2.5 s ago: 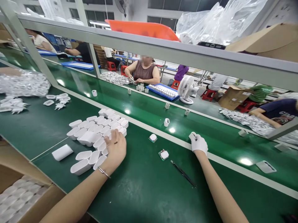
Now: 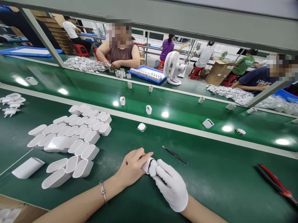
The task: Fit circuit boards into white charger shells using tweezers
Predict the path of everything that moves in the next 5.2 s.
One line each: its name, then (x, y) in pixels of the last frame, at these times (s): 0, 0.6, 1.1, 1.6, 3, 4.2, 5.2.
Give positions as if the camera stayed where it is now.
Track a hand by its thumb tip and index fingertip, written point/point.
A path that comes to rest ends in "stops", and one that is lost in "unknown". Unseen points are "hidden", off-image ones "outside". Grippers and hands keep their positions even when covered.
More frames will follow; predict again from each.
black tweezers: (175, 155) (175, 155) (175, 155) (175, 155) (153, 156) (167, 171) (167, 171)
white charger shell: (147, 165) (148, 167) (148, 167) (152, 172) (150, 162) (151, 161) (169, 129)
circuit board with white pad: (153, 168) (154, 169) (153, 168) (154, 172) (152, 163) (152, 161) hidden
left hand: (145, 159)/(153, 153) (147, 160)/(154, 154) (149, 163)/(154, 155) (158, 182)/(160, 162) (151, 168)/(158, 159) (150, 167)/(154, 159) (134, 141)/(135, 131)
right hand: (157, 175)/(153, 167) (157, 177)/(155, 169) (156, 175)/(152, 168) (152, 171)/(150, 160) (168, 157)/(163, 159) (155, 167)/(149, 152) (169, 129)/(172, 127)

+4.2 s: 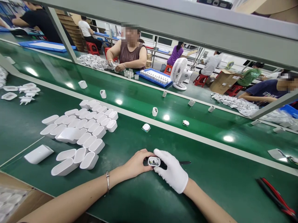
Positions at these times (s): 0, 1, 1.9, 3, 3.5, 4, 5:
white charger shell: (154, 161) (175, 132) (125, 101) stops
white charger shell: hidden hidden (130, 133) (143, 142) (147, 152) (150, 163) (151, 165)
circuit board with white pad: (186, 123) (186, 123) (155, 133) (157, 161) (160, 167) (159, 166) (156, 165)
left hand: (153, 167)/(156, 160) (139, 140)/(140, 130) (126, 136)/(131, 134) (139, 148)/(141, 128) (144, 159)/(155, 141) (146, 167)/(162, 150) (146, 167)/(162, 154)
right hand: (157, 167)/(153, 152) (174, 132)/(176, 130) (157, 133)/(153, 127) (160, 166)/(158, 156) (163, 170)/(166, 163) (161, 170)/(164, 162) (159, 173)/(159, 159)

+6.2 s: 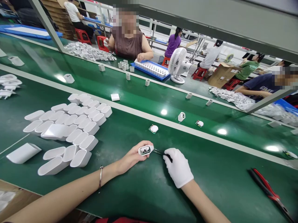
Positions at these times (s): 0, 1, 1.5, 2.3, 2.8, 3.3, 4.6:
white charger shell: (146, 150) (138, 136) (171, 126) (180, 113) (168, 110) (166, 110) (151, 104)
white charger shell: (70, 153) (70, 153) (70, 153) (70, 153) (70, 153) (52, 166) (147, 147)
circuit board with white pad: (200, 123) (200, 123) (200, 123) (167, 117) (154, 129) (154, 129) (172, 142)
left hand: (147, 155)/(153, 146) (135, 133)/(143, 128) (139, 163)/(144, 134) unknown
right hand: (167, 155)/(165, 154) (161, 159)/(162, 148) (170, 126)/(173, 126) (167, 116)/(169, 116) (160, 118)/(161, 112) (165, 106)/(167, 111) (167, 141)/(170, 135)

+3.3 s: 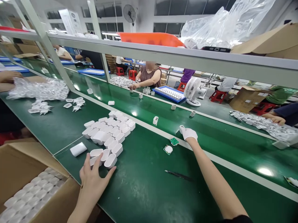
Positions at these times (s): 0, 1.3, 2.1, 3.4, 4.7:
black tweezers: (179, 175) (179, 175) (179, 175) hidden (173, 173)
white charger shell: (182, 129) (146, 108) stops
white charger shell: (95, 161) (164, 162) (164, 163) (166, 168) (167, 173)
circuit board with white pad: (174, 142) (188, 158) (180, 156) hidden (172, 163)
left hand: (113, 163)/(103, 153) (161, 165)/(166, 155) (166, 171)/(163, 151) (166, 172)/(174, 161) (170, 177)/(176, 162)
right hand: (182, 126)/(184, 131) (184, 161)/(186, 155) (180, 170)/(183, 161) unknown

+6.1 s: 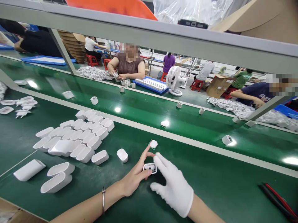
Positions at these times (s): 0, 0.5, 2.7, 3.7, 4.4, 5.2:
black tweezers: (165, 177) (172, 181) (172, 181) (168, 181) (155, 169) (161, 168)
white charger shell: (150, 168) (182, 126) (82, 102) stops
white charger shell: (122, 155) hidden (152, 168) (152, 170) (149, 170) (150, 172)
white charger shell: (100, 157) (102, 156) (117, 149) stops
circuit board with white pad: (164, 124) (164, 124) (154, 170) (150, 171) stops
left hand: (150, 169)/(150, 146) (124, 154)/(127, 142) (145, 168)/(155, 153) (152, 176)/(155, 152) (151, 176)/(155, 154) (152, 175)/(154, 152)
right hand: (155, 182)/(152, 164) (179, 125)/(181, 123) (157, 177)/(150, 169) (178, 179)/(177, 178) (173, 174)/(160, 170) (182, 173)/(170, 172)

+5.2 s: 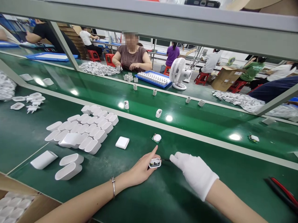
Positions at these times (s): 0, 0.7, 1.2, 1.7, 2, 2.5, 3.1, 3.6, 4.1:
black tweezers: (165, 160) (161, 162) (193, 174) (193, 174) (193, 174) (193, 174) (193, 174) (193, 174) (177, 159)
white charger shell: (155, 163) (157, 168) (150, 172) (186, 122) (177, 120) stops
white charger shell: (122, 142) (122, 142) (122, 142) (145, 145) (147, 144) (150, 150) (150, 153) (152, 154) (150, 152)
circuit board with white pad: (156, 138) (156, 138) (156, 138) (156, 138) (157, 138) (157, 152) (154, 154) (152, 155) (150, 153)
left hand: (156, 167)/(157, 145) (156, 166)/(157, 145) (148, 164)/(160, 144) (146, 151)/(148, 136) (149, 153)/(150, 136) (148, 153)/(155, 141) (148, 154)/(158, 145) (152, 160)/(158, 147) (149, 158)/(157, 149)
right hand: (186, 165)/(174, 164) (177, 170)/(171, 166) (165, 169)/(159, 153) (186, 121)/(185, 119) (159, 139)/(158, 130) (161, 156)/(161, 150) (157, 157)/(150, 154) (160, 157)/(158, 144) (179, 161)/(177, 162)

